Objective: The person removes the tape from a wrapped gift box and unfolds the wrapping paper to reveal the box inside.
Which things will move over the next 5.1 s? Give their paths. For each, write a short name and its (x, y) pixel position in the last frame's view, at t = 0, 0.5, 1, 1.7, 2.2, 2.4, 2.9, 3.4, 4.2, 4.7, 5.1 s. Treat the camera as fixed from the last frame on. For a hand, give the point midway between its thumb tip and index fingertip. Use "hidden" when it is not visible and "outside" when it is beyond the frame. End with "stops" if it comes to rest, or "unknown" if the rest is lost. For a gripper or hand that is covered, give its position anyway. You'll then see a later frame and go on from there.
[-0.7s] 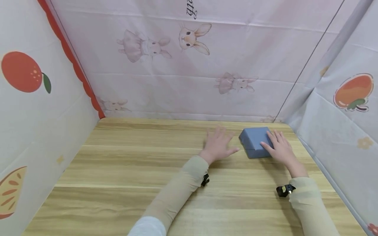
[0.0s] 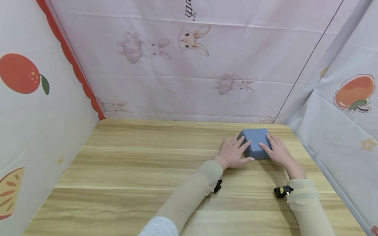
blue gift box: (255, 143) (248, 145) (238, 146) (226, 146) (216, 148) (211, 149) (203, 151) (201, 152) (202, 153) (205, 148) (206, 147)
light blue wrapping paper: (255, 143) (248, 145) (238, 146) (226, 146) (216, 148) (211, 149) (203, 151) (201, 152) (202, 153) (205, 148) (206, 147)
left hand: (250, 149) (243, 150) (230, 149) (217, 150) (206, 152) (201, 153) (192, 154) (188, 153) (187, 152) (188, 149) (188, 148)
right hand: (260, 139) (253, 141) (242, 142) unknown

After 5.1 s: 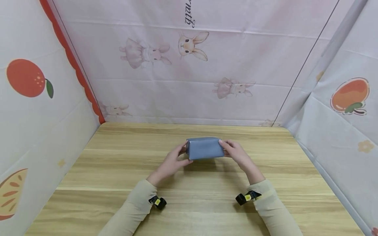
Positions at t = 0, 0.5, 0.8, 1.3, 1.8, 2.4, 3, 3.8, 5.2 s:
blue gift box: (206, 148) (200, 146) (200, 147) (201, 151) (200, 154) stops
light blue wrapping paper: (206, 148) (200, 146) (200, 147) (201, 151) (200, 154) stops
left hand: (188, 150) (184, 144) (183, 145) (184, 147) (184, 148) (186, 151) (184, 152) (184, 156) (184, 158)
right hand: (217, 142) (213, 143) (214, 143) (213, 144) (212, 148) (211, 150) (216, 146) (199, 140) (198, 135)

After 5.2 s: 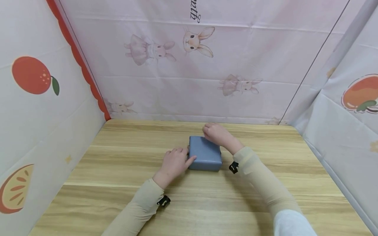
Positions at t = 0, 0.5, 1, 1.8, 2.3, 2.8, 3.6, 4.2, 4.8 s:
right hand: (202, 133) (203, 131) (202, 132) (208, 132) (214, 143) (213, 146) (212, 146) (215, 147) (218, 147)

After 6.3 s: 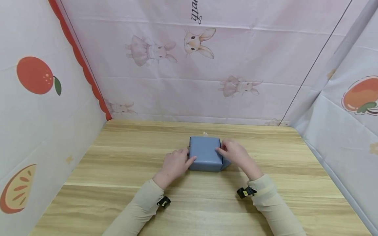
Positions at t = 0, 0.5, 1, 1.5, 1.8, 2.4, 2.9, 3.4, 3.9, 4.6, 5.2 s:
light blue wrapping paper: (206, 153) (206, 153) (205, 153) (205, 154) (205, 153) (204, 154) (205, 154) (205, 153) (205, 154) (204, 162) (205, 182)
left hand: (189, 158) (189, 153) (188, 148) (186, 147) (183, 147) (175, 152) (180, 144) (189, 136) (192, 137) (192, 160) (187, 201)
right hand: (217, 150) (216, 152) (216, 151) (216, 152) (216, 152) (216, 152) (218, 147) (214, 138) (214, 139) (219, 161) (225, 204)

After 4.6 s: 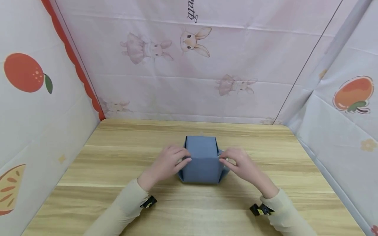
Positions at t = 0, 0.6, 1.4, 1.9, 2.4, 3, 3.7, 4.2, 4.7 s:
light blue wrapping paper: (201, 161) (202, 181) (201, 182) (202, 183) (202, 183) (202, 181) (202, 178) stops
left hand: (188, 159) (184, 201) (189, 204) (175, 198) (181, 179) (181, 166) (185, 129) (180, 132) (187, 135)
right hand: (216, 160) (222, 202) (212, 200) (227, 196) (220, 177) (217, 162) (212, 129) (214, 133) (207, 133)

